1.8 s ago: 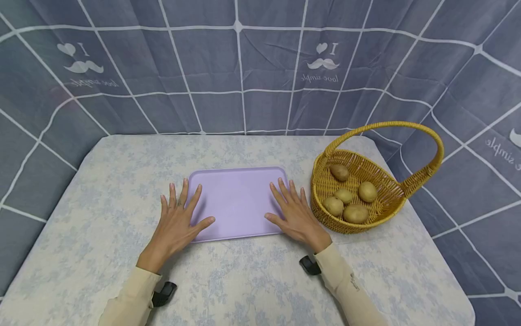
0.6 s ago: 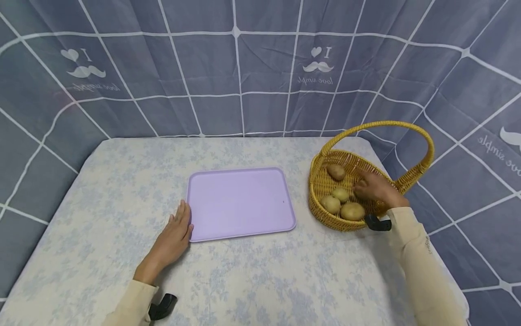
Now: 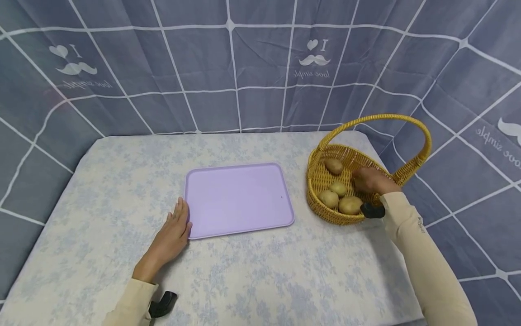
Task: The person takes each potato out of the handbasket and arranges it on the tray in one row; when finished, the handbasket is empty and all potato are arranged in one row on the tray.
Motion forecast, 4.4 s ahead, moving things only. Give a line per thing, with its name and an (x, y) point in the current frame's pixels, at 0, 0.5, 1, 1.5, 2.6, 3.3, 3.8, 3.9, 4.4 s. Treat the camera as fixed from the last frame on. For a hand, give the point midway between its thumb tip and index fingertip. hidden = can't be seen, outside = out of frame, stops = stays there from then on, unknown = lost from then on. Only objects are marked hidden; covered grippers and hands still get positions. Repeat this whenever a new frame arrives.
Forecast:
round yellow potato: (360, 184) (353, 159) (274, 186) (273, 188) (279, 187) stops
right hand: (351, 182) (346, 156) (269, 183) (266, 183) (271, 182) (355, 133) (336, 152) (333, 158) (330, 162)

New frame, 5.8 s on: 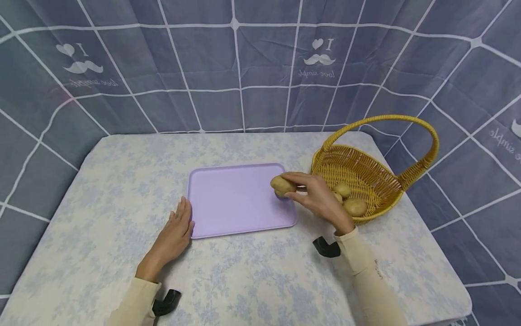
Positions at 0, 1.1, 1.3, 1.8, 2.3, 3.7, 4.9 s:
oval brown potato: (282, 185) (264, 190) stops
small yellow potato: (342, 190) (342, 190) (342, 190) (342, 190) hidden (340, 189) (281, 160)
right hand: (281, 185) (260, 189) (263, 188) (279, 198) (328, 163) (333, 188) (276, 161)

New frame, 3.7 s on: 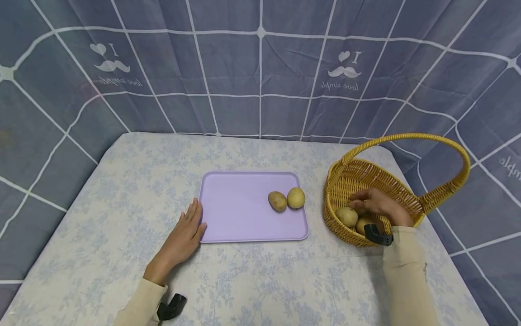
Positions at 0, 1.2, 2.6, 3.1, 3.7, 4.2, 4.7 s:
small yellow potato: (356, 205) (298, 171) (259, 206) stops
right hand: (348, 202) (294, 172) (251, 206) (258, 199) (359, 173) (336, 203) (336, 213)

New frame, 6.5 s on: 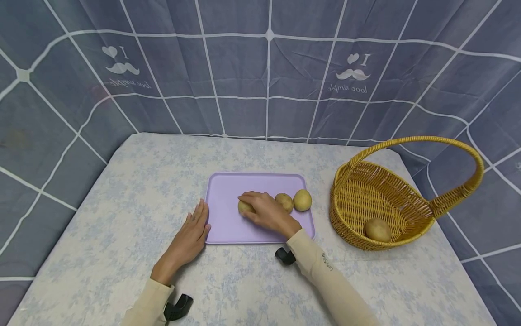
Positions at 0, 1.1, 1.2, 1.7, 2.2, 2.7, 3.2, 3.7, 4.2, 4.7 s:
large tan potato: (378, 230) (378, 230) (378, 230) (378, 230) (378, 230) (378, 230) (377, 230) (376, 203) (287, 178) (228, 200)
right hand: (236, 206) (236, 204) (236, 204) (275, 184) (389, 166) (369, 205) (367, 222) (371, 194) (281, 174) (218, 196)

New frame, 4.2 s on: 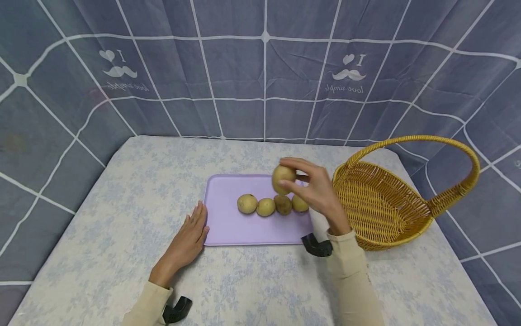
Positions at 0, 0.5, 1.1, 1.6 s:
large tan potato: (283, 178) (226, 201) (223, 206) (224, 208)
right hand: (278, 174) (216, 198) (212, 200) (215, 203)

